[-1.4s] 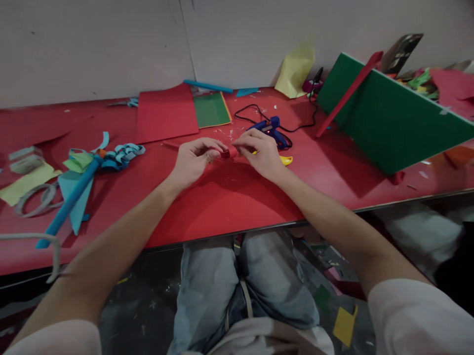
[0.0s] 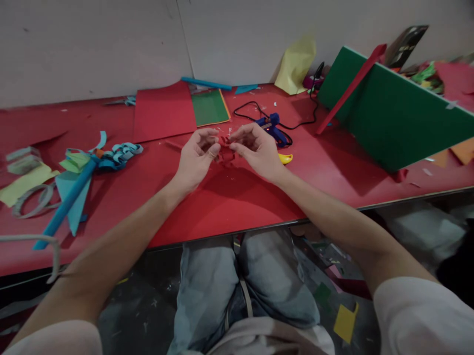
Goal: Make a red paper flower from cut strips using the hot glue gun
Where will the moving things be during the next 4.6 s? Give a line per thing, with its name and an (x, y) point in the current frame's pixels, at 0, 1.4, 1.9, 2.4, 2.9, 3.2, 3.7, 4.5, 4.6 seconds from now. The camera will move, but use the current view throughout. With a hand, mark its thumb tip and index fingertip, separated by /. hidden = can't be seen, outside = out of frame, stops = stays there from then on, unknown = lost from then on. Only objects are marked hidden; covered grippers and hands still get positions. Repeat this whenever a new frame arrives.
curled red paper strip: (225, 151) (219, 151) (215, 149) stops
blue hot glue gun: (270, 123) (265, 125) (271, 105) (260, 127) (256, 127) (256, 130) (254, 129) (257, 125) (256, 125)
left hand: (221, 144)/(216, 139) (218, 138)/(207, 143) (207, 139)/(198, 144) (211, 143)/(200, 148) stops
right hand: (228, 145)/(231, 139) (266, 118)/(259, 120) (263, 119)/(268, 114) (252, 144)/(254, 130) (250, 143)/(256, 134) (248, 146)/(255, 135) (248, 146)/(256, 138) (250, 143)/(255, 135) (251, 141)/(257, 135)

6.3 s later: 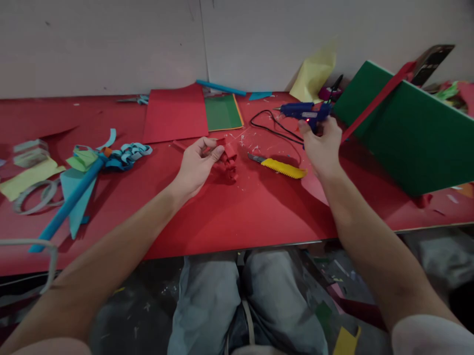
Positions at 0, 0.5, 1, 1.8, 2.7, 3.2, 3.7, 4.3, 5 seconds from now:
curled red paper strip: (227, 159) (226, 156) (226, 152) (232, 152) (233, 156) (235, 155) (234, 154) (239, 155) (234, 147)
blue hot glue gun: (295, 122) (289, 131) stops
left hand: (226, 147)/(213, 152) (225, 141)/(212, 150) (227, 144)/(215, 151) (231, 148)/(227, 139) (230, 152)/(236, 151) (228, 154)/(238, 152) (237, 150)/(229, 148) (239, 156)/(233, 147) (236, 151)/(225, 142)

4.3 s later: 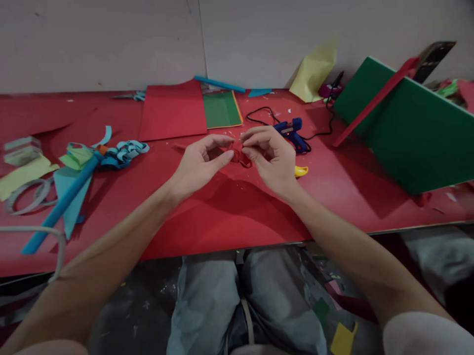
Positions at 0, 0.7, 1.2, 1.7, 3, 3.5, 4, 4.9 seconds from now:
left hand: (238, 154)/(232, 145) (235, 149)/(224, 139) (239, 153)/(227, 147) (241, 158)/(231, 134) (238, 161)/(237, 149) (240, 163)/(238, 150) (241, 165)/(235, 151) (233, 153)/(229, 145)
right hand: (244, 147)/(241, 148) (238, 152)/(240, 149) (240, 150)/(242, 151) (240, 146)/(246, 149) (247, 147)/(252, 138) (248, 146)/(252, 137) (243, 145)/(249, 138) (246, 140)/(246, 138)

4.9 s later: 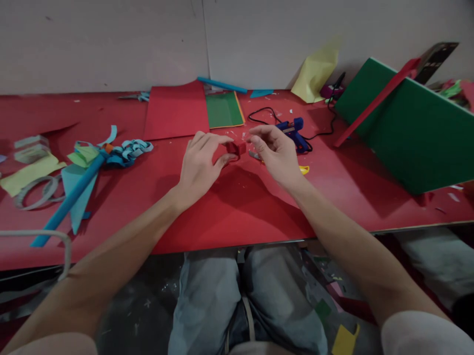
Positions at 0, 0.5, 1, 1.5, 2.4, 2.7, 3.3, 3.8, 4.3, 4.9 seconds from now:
curled red paper strip: (237, 150) (238, 149) (236, 152) (236, 154) (234, 148) (236, 146) (235, 140) (234, 153) (239, 155) (238, 159)
left hand: (236, 152)/(231, 144) (242, 152)/(230, 144) (234, 151)/(231, 150) (233, 151)/(231, 155) (224, 155)/(229, 146) (220, 156)/(227, 136) (224, 146)/(218, 127) (242, 162)/(234, 143) (237, 155)/(242, 150) (237, 161)/(241, 145)
right hand: (248, 138)/(248, 137) (240, 146)/(243, 150) (240, 149)/(242, 152) (238, 151)/(240, 155) (243, 147)/(247, 149) (244, 141)/(250, 143) (251, 134)/(258, 146) (245, 150)/(244, 141) (237, 163)/(234, 144) (238, 166)/(232, 154)

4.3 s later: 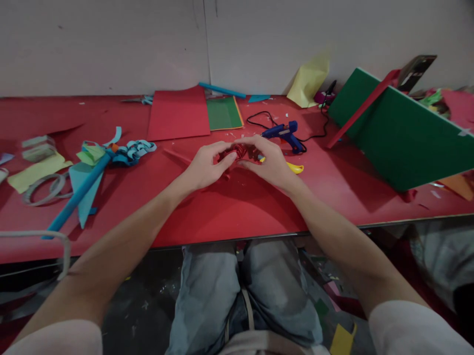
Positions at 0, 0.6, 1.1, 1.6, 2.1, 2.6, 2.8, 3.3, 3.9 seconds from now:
left hand: (237, 154)/(241, 150) (236, 160)/(241, 145) (236, 156)/(232, 157) (238, 152)/(238, 143) (236, 156)/(239, 145) (233, 149)/(233, 143) (236, 150)/(232, 147) (235, 145)/(230, 149) (239, 153)/(235, 139)
right hand: (237, 162)/(234, 144) (238, 164)/(232, 153) (236, 163)/(237, 155) (239, 155)/(236, 140) (242, 151)/(248, 156) (243, 149)/(246, 152) (240, 147)/(246, 153) (239, 151)/(241, 153) (241, 152)/(239, 136)

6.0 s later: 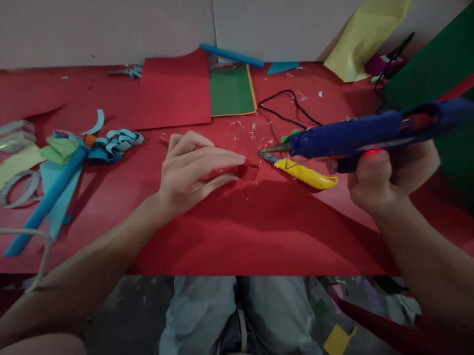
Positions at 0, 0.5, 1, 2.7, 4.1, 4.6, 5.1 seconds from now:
curled red paper strip: (247, 172) (247, 176) (248, 180) (240, 177) (238, 179) (247, 176) (246, 166)
blue hot glue gun: (374, 136) (333, 153) hidden (324, 144) (329, 128) stops
left hand: (240, 175)/(243, 162) (244, 177)/(241, 168) (246, 181)/(247, 169) (235, 163)/(237, 165) (228, 170)/(230, 179) (240, 176)/(237, 180) (199, 145)/(219, 122)
right hand: (355, 158)/(349, 133) (316, 173)/(320, 154) unknown

